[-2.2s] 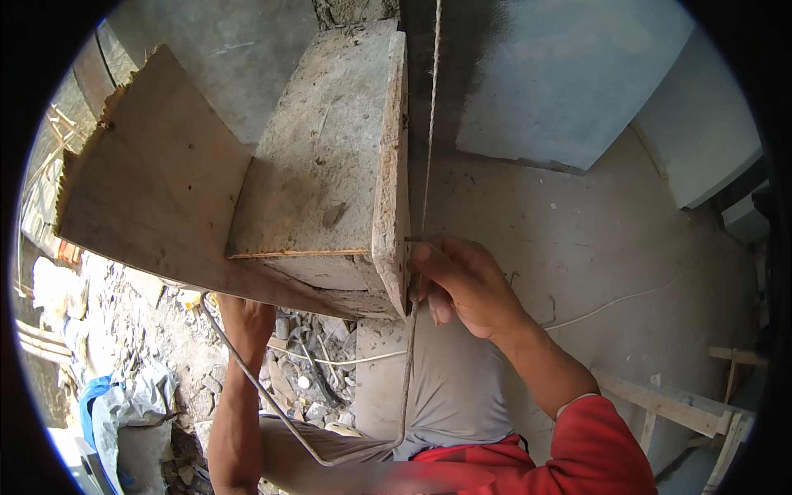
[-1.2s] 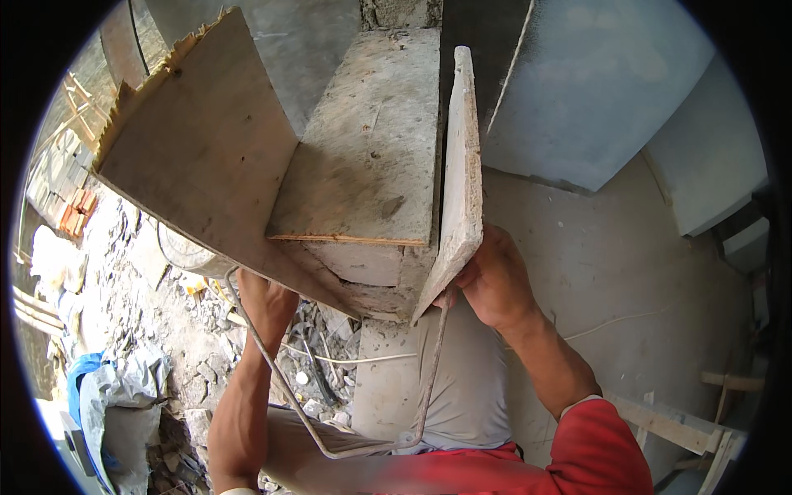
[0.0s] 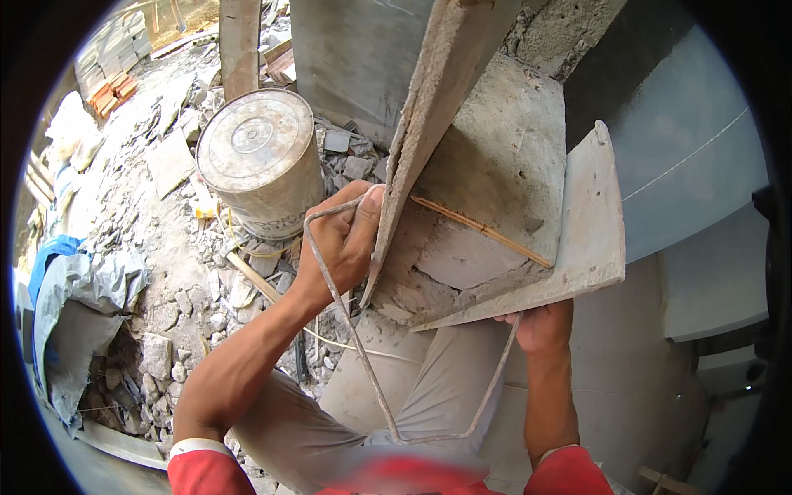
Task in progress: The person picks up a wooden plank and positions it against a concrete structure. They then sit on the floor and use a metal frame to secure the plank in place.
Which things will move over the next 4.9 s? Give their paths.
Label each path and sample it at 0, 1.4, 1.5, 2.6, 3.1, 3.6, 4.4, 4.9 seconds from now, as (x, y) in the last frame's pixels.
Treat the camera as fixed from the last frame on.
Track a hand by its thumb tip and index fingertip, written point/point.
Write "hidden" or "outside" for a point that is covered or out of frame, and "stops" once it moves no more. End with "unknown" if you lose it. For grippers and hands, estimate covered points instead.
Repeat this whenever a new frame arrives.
large bent rebar clamp: (394, 433) (372, 320) stops
small thin bent metal clamp: hidden (527, 347) (531, 348) (379, 426) (334, 373) (337, 350) (349, 353) (344, 352)
narrow wooden plank: (582, 260) (512, 306) stops
left hand: (378, 194)/(383, 209) (339, 309)/(336, 314) (344, 317)/(341, 322) (369, 346)/(386, 349) (352, 305)/(351, 312) (365, 289)/(363, 293) stops
right hand: (549, 265)/(520, 255) (533, 360)/(538, 365) (533, 360)/(537, 364) (390, 376)/(389, 379) (393, 352)/(387, 353) (396, 336)/(393, 339) (411, 332)/(406, 335) (406, 332)/(401, 336)

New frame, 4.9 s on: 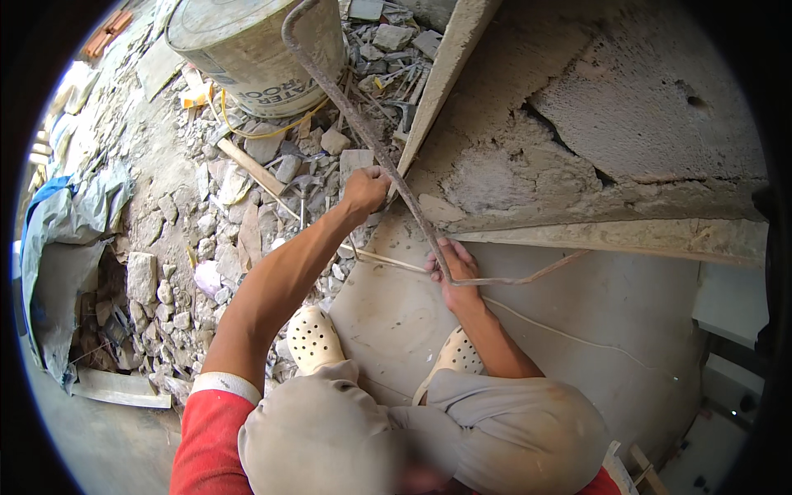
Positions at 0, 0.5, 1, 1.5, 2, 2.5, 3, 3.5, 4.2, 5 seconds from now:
small thin bent metal clamp: (359, 260) (373, 259) (378, 269) (379, 271) (393, 272) (401, 274) (398, 275) (386, 273) (387, 271) (396, 272)
left hand: (391, 176)/(393, 179) (400, 173)/(397, 177) (397, 172)/(390, 179) (392, 174)/(380, 180) (391, 169)/(381, 186) (396, 174)/(391, 184) (393, 174)/(395, 182) (404, 172)/(401, 182) (405, 174)/(403, 181) (373, 260)/(369, 252)
right hand: (443, 239)/(434, 244) (450, 245)/(441, 249) (458, 250)/(448, 252) (464, 251)/(452, 257) (472, 243)/(462, 250) (474, 230)/(470, 242) (474, 229)/(468, 238) (477, 235)/(479, 238) (480, 236)/(479, 237) (476, 283)/(478, 270)

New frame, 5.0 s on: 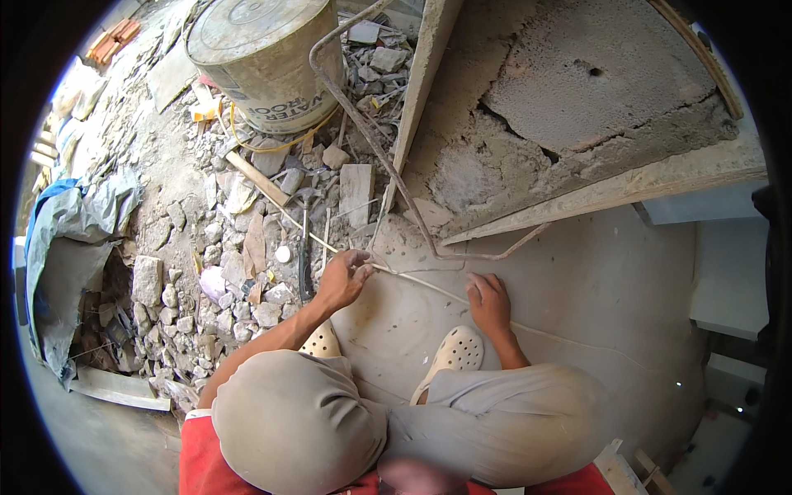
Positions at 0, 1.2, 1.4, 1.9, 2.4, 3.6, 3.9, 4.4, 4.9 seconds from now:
left hand: (371, 266)/(367, 259) (341, 251)/(326, 232) (367, 258)/(363, 234) (313, 270)/(310, 275) (274, 421)/(302, 409) outside outside outside/(315, 490) (305, 478)/(327, 469)
right hand: (469, 288)/(471, 276) (450, 324)/(445, 313) (444, 320)/(438, 310) (459, 315)/(454, 303) (504, 269)/(500, 250) (518, 262)/(512, 255) (524, 266)/(520, 262) (526, 278)/(524, 273) (554, 310)/(554, 298)

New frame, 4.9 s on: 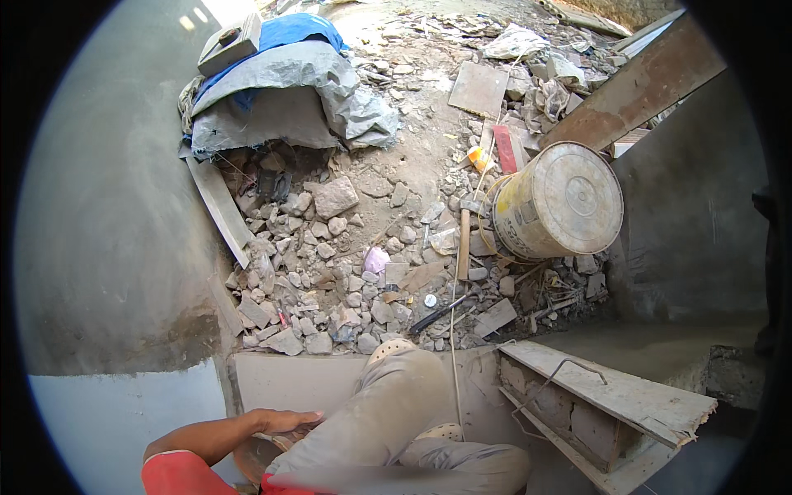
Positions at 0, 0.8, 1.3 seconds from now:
left hand: (318, 417)/(319, 419) (203, 486)/(212, 460) (191, 449)/(252, 469)
right hand: (505, 467)/(509, 462) (391, 419)/(420, 390) (245, 56)/(245, 40)

